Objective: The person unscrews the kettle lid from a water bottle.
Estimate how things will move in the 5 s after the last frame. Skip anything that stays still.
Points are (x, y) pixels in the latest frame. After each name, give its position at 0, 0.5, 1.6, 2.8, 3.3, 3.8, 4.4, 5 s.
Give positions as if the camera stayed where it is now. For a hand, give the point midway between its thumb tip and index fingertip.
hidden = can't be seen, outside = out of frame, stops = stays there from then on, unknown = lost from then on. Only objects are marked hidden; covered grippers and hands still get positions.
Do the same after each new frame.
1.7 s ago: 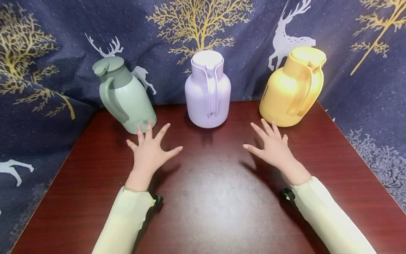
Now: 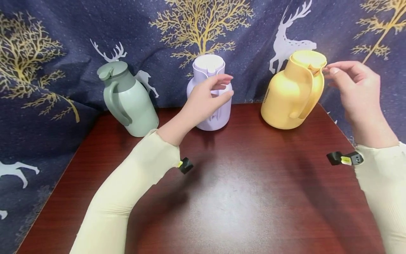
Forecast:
left hand: (231, 84) (257, 44) (278, 55) (281, 78) (284, 82) (283, 83) (281, 83) (278, 89)
right hand: (330, 68) (348, 48) (345, 56) (320, 71) unknown

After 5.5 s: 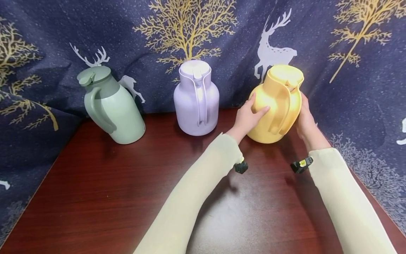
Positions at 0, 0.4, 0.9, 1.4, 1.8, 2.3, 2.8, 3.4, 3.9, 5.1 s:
yellow thermos kettle: (274, 109) (271, 115) (262, 127) (252, 135) (241, 141) (228, 147) (216, 150) (205, 150) stops
yellow kettle lid: (286, 75) (282, 82) (273, 94) (261, 102) (249, 108) (233, 114) (218, 116) (205, 116) stops
left hand: (261, 99) (257, 106) (247, 120) (233, 130) (221, 137) (206, 143) (194, 148) (182, 150) (181, 150) (205, 162)
right hand: (291, 90) (288, 97) (284, 113) (272, 126) (261, 137) (248, 142) (236, 143) (224, 141) stops

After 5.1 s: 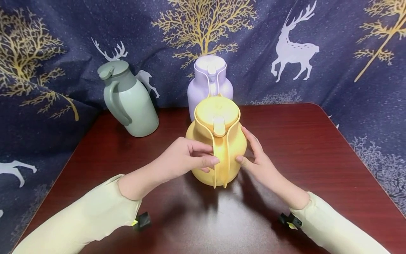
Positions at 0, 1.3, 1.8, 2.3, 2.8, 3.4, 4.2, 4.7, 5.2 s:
right hand: (237, 142) (218, 115) (219, 116) (218, 116) (220, 115) (225, 113) (227, 109) stops

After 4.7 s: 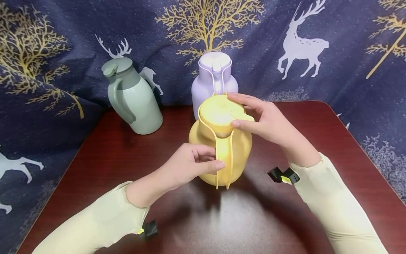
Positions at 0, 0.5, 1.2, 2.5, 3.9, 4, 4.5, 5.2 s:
right hand: (231, 109) (228, 108) (233, 101) (223, 110) (229, 102) (231, 107) (226, 110) (228, 109)

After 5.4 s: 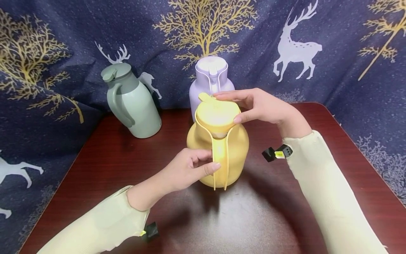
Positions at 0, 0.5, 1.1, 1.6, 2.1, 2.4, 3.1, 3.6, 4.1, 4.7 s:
right hand: (223, 109) (222, 108) (218, 98) (218, 110) (219, 112) (220, 111) (219, 111) (218, 110) (217, 100) (213, 110)

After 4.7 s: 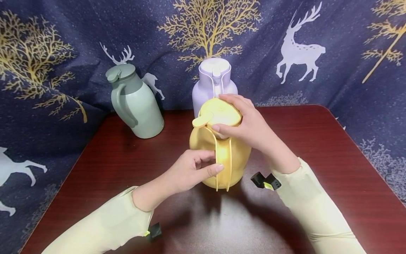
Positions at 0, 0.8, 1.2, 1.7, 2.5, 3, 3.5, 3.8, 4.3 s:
right hand: (217, 111) (217, 114) (216, 111) (222, 106) (219, 111) (219, 110) (222, 105) (230, 99) (223, 113)

